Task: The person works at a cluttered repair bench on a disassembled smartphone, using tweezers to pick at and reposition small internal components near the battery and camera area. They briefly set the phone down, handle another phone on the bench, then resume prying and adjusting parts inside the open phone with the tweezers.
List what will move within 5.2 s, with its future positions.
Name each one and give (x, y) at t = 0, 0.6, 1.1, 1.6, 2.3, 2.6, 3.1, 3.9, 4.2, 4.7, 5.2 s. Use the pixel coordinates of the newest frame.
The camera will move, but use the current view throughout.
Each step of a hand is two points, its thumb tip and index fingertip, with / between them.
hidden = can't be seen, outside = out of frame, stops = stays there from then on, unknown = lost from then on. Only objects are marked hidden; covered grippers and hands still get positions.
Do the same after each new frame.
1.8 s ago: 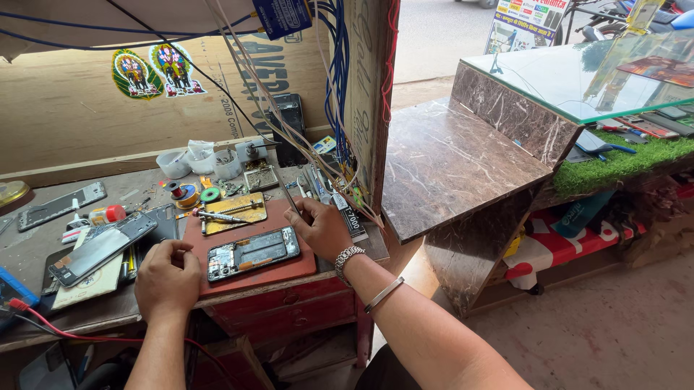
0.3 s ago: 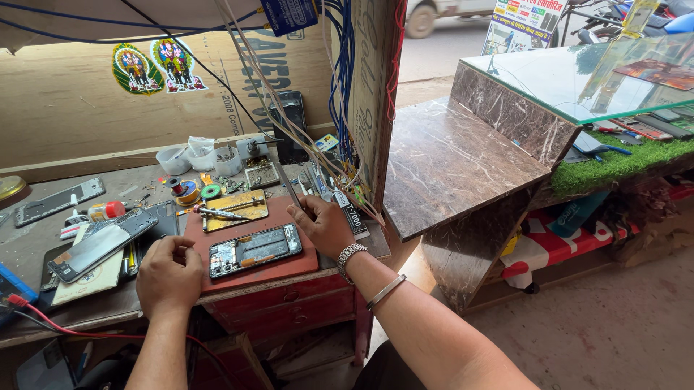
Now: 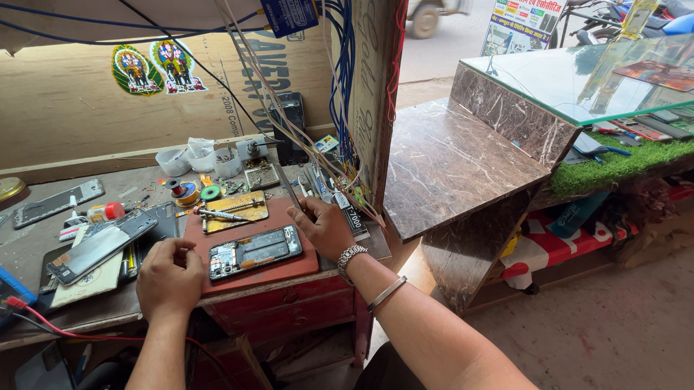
metal tweezers: (288, 187) (288, 190) (291, 195) (306, 196) (331, 221) (337, 222) (329, 228) (323, 232) stops
left hand: (190, 244)/(193, 240) (201, 255)/(201, 251) (202, 270)/(200, 262) (229, 272)/(204, 256) (245, 274)/(208, 257) (245, 275)/(206, 244) (241, 274)/(210, 250) (236, 280)/(208, 250) stops
right hand: (284, 206)/(293, 212) (289, 212)/(297, 217) (291, 214)/(300, 222) (309, 210)/(307, 213) (302, 211)/(312, 211) (308, 218)/(310, 215) (304, 226)/(308, 218) (298, 228)/(302, 222) stops

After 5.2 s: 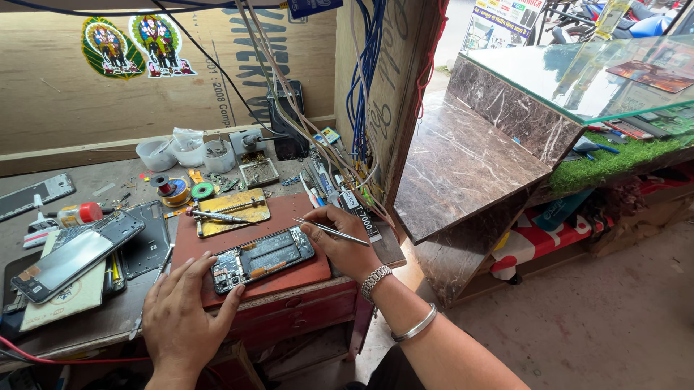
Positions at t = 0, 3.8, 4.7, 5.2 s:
metal tweezers: (332, 232) hidden (304, 209) (264, 203)
left hand: (239, 289)/(209, 257) (238, 285)/(212, 256) (241, 284)/(215, 257) (241, 290)/(221, 267)
right hand: (303, 229)/(307, 219) outside (280, 225)/(277, 224) (241, 227)/(242, 220)

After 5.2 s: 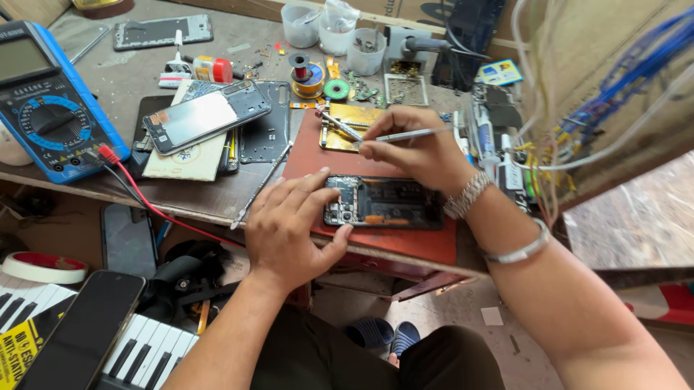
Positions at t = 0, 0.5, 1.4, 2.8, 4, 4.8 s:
metal tweezers: (403, 135) (431, 169) (434, 166) (435, 161) (431, 162) (444, 157)
right hand: (366, 153)/(369, 144) (386, 183)/(383, 174) (389, 187)/(387, 181) (395, 188)/(392, 183) (391, 186)/(389, 182) (391, 180)/(390, 174)

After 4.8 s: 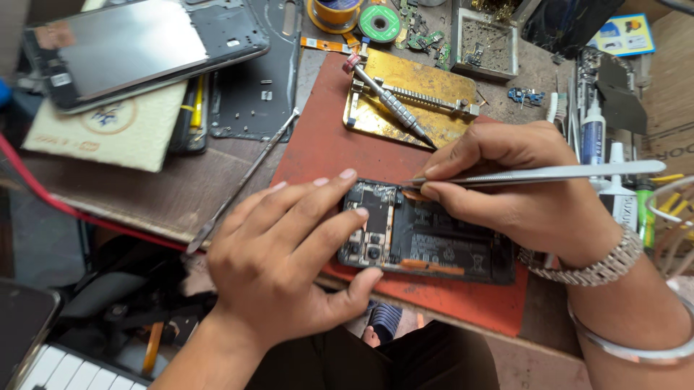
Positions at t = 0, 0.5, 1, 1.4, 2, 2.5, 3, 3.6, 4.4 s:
metal tweezers: (537, 174) (469, 146) (474, 167) (466, 173) (477, 169) (470, 178) (456, 162) (465, 181) (453, 152)
left hand: (374, 261)/(354, 210) (373, 256)/(343, 207) (372, 257)/(340, 222) stops
right hand: (440, 190)/(441, 179) (392, 177)/(395, 165) (405, 184)/(406, 175) (390, 181)/(393, 176) (400, 185)/(402, 172) (392, 183)/(399, 174) (381, 176)/(388, 168) (387, 186)/(397, 176) (379, 172)/(386, 164)

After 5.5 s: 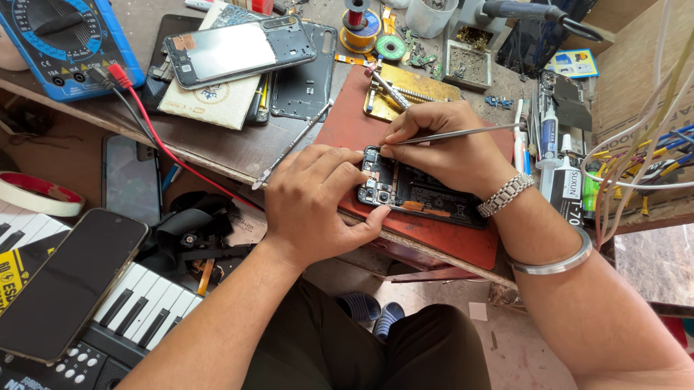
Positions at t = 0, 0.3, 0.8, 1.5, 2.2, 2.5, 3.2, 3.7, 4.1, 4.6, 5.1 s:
metal tweezers: (447, 135) (441, 129) (438, 127) (440, 123) (475, 142) (456, 155) (419, 185) (441, 140) (455, 145) (452, 133) (441, 125)
left hand: (381, 205)/(358, 181) (383, 205)/(357, 182) (382, 205)/(356, 184) (382, 206)/(357, 181) (381, 204)/(358, 181) (382, 204)/(359, 180) (382, 206)/(359, 180) (381, 204)/(358, 180) (381, 205)/(359, 180) (381, 204)/(358, 181) (383, 205)/(345, 169)
right hand: (388, 151)/(396, 147) (383, 151)/(391, 146) (382, 151)/(390, 145) (381, 151)/(381, 143) (423, 123)/(410, 121) (392, 121)/(394, 125) (382, 158)/(389, 145) (403, 110)/(428, 96) (397, 134)/(397, 124) (400, 148)/(401, 140) (393, 147)/(391, 140)

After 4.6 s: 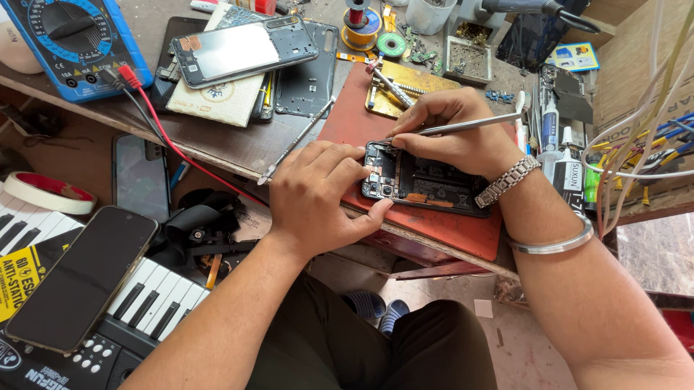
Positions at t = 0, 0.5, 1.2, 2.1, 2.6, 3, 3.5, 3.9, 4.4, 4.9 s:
metal tweezers: (453, 128) (442, 119) (441, 121) (439, 111) (441, 115) (436, 109) (440, 110) (438, 108) (437, 110) (453, 139)
left hand: (384, 198)/(361, 175) (385, 199)/(348, 164) (385, 197)/(350, 161) (388, 200)/(350, 164) (386, 200)/(352, 161) (387, 199)/(353, 159) (386, 199)/(352, 162) stops
right hand: (402, 144)/(403, 135) (395, 143)/(393, 136) (392, 136)/(396, 134) (390, 134)/(393, 135) (392, 132)/(395, 133) (386, 131)/(393, 133) (387, 129)/(393, 131) (388, 125)/(395, 129) (388, 131)/(393, 135) (393, 156)/(401, 148)

